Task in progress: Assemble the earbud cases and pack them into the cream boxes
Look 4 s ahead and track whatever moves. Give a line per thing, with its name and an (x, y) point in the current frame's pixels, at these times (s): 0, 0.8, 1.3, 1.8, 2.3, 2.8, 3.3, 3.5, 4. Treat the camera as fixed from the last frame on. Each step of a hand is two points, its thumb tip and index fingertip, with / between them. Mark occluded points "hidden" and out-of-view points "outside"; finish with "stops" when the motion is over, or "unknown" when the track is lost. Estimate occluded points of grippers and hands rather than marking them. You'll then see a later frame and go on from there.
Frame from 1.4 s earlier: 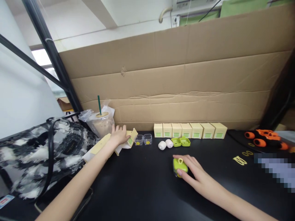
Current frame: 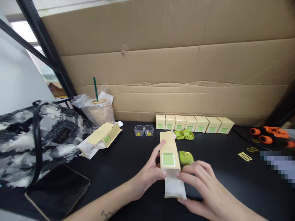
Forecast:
cream box with green label: (169, 154) (172, 153) (175, 157) (175, 157) (176, 158) (177, 157) (169, 156) (176, 165) (191, 187)
left hand: (168, 175)/(165, 141) (173, 170)/(167, 145) (172, 169)/(171, 149) (178, 184)/(169, 149) (179, 188)/(171, 150) (179, 185)/(172, 154) (168, 165)/(156, 138) (173, 178)/(164, 150) (180, 201)/(173, 178)
right hand: (182, 192)/(175, 178) (186, 188)/(173, 178) (193, 182)/(181, 180) (191, 180)/(185, 177) (191, 181)/(185, 177) (191, 180)/(184, 181) (195, 171)/(191, 164) (192, 155)/(190, 150) (189, 154)/(187, 155)

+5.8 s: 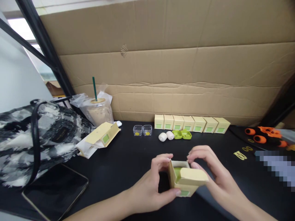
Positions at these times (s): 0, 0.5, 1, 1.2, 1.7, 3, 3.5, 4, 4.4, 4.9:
cream box with green label: (185, 181) (186, 178) (183, 178) (183, 178) (184, 179) (148, 121) (148, 122) stops
green case lid: (186, 134) (186, 134) (186, 134) (186, 134) (186, 134) (186, 134) (186, 134) (186, 134) (190, 139) (176, 153)
left hand: (178, 196)/(173, 164) (178, 196)/(180, 170) (177, 193)/(171, 162) (177, 193)/(178, 164) (177, 194)/(179, 167) (148, 115)/(147, 112) (150, 115)/(149, 111) (166, 156)/(173, 151) (170, 163)/(172, 159) (175, 151)/(174, 151)
right hand: (194, 164)/(189, 163) (195, 160)/(190, 160) (183, 159)/(183, 165) (183, 159)/(183, 165) (181, 161)/(183, 165) (177, 161)/(171, 162) (179, 156)/(174, 160) (186, 139)/(184, 133) (191, 143)/(191, 144) (191, 159)/(184, 153)

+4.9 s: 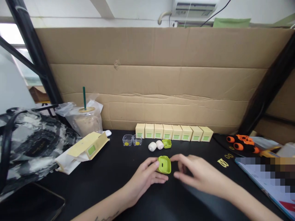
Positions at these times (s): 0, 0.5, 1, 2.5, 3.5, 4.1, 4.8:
green case lid: (165, 165) (166, 168) (166, 166) (169, 171) (170, 174) (171, 179) (171, 180)
pale yellow loop strap: (222, 163) (221, 163) (200, 155) hidden hidden hidden (173, 177)
left hand: (163, 163)/(163, 163) (162, 163)/(164, 164) (163, 164)/(165, 165) (171, 173)/(171, 173) (171, 172)/(171, 171) (172, 176)/(173, 177) (172, 183)/(173, 183)
right hand: (179, 170)/(173, 164) (216, 162)/(216, 159) (196, 153)/(195, 153) (171, 172)/(169, 175) (175, 175)/(171, 174) (174, 178)/(171, 178) (173, 201)/(169, 160)

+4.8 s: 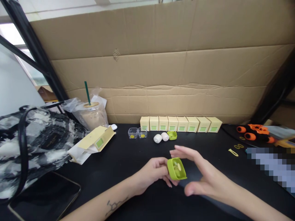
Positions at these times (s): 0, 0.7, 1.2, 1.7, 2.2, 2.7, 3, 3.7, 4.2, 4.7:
green case lid: (177, 169) (178, 179) (178, 180) (177, 175) (173, 172) (164, 164) (164, 164) (165, 167) (165, 172) (167, 176)
pale yellow loop strap: (179, 166) (175, 175) (176, 176) (174, 173) (172, 172) hidden hidden hidden hidden hidden
white earbud charging case: (157, 139) (157, 139) (157, 139) (157, 139) (157, 139) (156, 140) (159, 135) (171, 165) (171, 169) (171, 172)
left hand: (177, 172)/(179, 171) (173, 176)/(170, 172) (174, 176)/(171, 171) (171, 174)/(170, 170) (166, 154)/(183, 182) (168, 165)/(168, 163) (167, 162)/(168, 162) (163, 157)/(177, 170) (164, 162)/(178, 166) (165, 167)/(179, 167)
right hand: (179, 188)/(174, 150) (178, 187)/(173, 168) (177, 187)/(173, 167) (178, 182)/(175, 163) (184, 179)/(170, 151) (154, 145)/(149, 141) (159, 139)/(156, 133) (174, 172)/(168, 161) (172, 175)/(163, 163) (170, 177)/(161, 165)

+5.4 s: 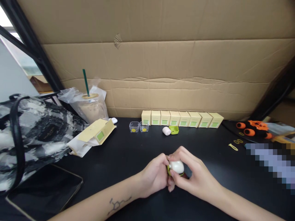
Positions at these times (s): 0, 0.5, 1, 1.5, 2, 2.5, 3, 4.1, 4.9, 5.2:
green case lid: (171, 170) (172, 171) (173, 170) (176, 160) (173, 159) (188, 154) (177, 155) (176, 160) (177, 153) (178, 151)
pale yellow loop strap: hidden hidden hidden hidden hidden hidden (178, 155) (176, 157) (177, 149) (179, 146)
white earbud charging case: (177, 167) (176, 168) (174, 166) (177, 154) (174, 154) (180, 152) hidden hidden hidden hidden
clear case shell with yellow sticker: (144, 126) (144, 126) (144, 126) (144, 126) (144, 132) (168, 158) (169, 162) (168, 163) (170, 158) (171, 155)
left hand: (170, 164)/(177, 169) (170, 164)/(176, 168) (168, 159)/(179, 167) (160, 139)/(160, 137) (144, 135)/(147, 136) (170, 167)/(166, 161) (176, 173)/(168, 154) (176, 174)/(171, 154) (137, 126)/(136, 122) (104, 124)/(101, 120)
right hand: (176, 170)/(170, 166) (175, 171)/(169, 168) (173, 172)/(166, 159) (173, 163)/(173, 149) (171, 163)/(171, 149) (180, 160)/(179, 145) (176, 162)/(170, 146) (177, 168)/(169, 152) (175, 158)/(169, 149) (175, 154)/(171, 146)

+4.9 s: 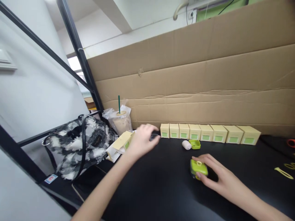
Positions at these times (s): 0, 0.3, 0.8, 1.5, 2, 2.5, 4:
green case lid: (199, 168) (201, 165) (202, 164) (203, 160) stops
pale yellow loop strap: (199, 163) (201, 161) (201, 160) (203, 157) stops
cream box with green label: (123, 141) (128, 142) (161, 136) (179, 152) (183, 154) (187, 159) (187, 159)
left hand: (158, 137)/(157, 134) (131, 135)/(129, 132) (158, 136)/(151, 124) (178, 163)/(172, 141) (189, 175)/(176, 141) (193, 177)/(181, 145) (186, 165)/(170, 140)
right hand: (198, 173)/(191, 163) (199, 169)/(193, 160) (199, 168)/(192, 158) (199, 189)/(187, 169) (201, 187)/(191, 177) (203, 184)/(194, 180) (205, 181)/(197, 179)

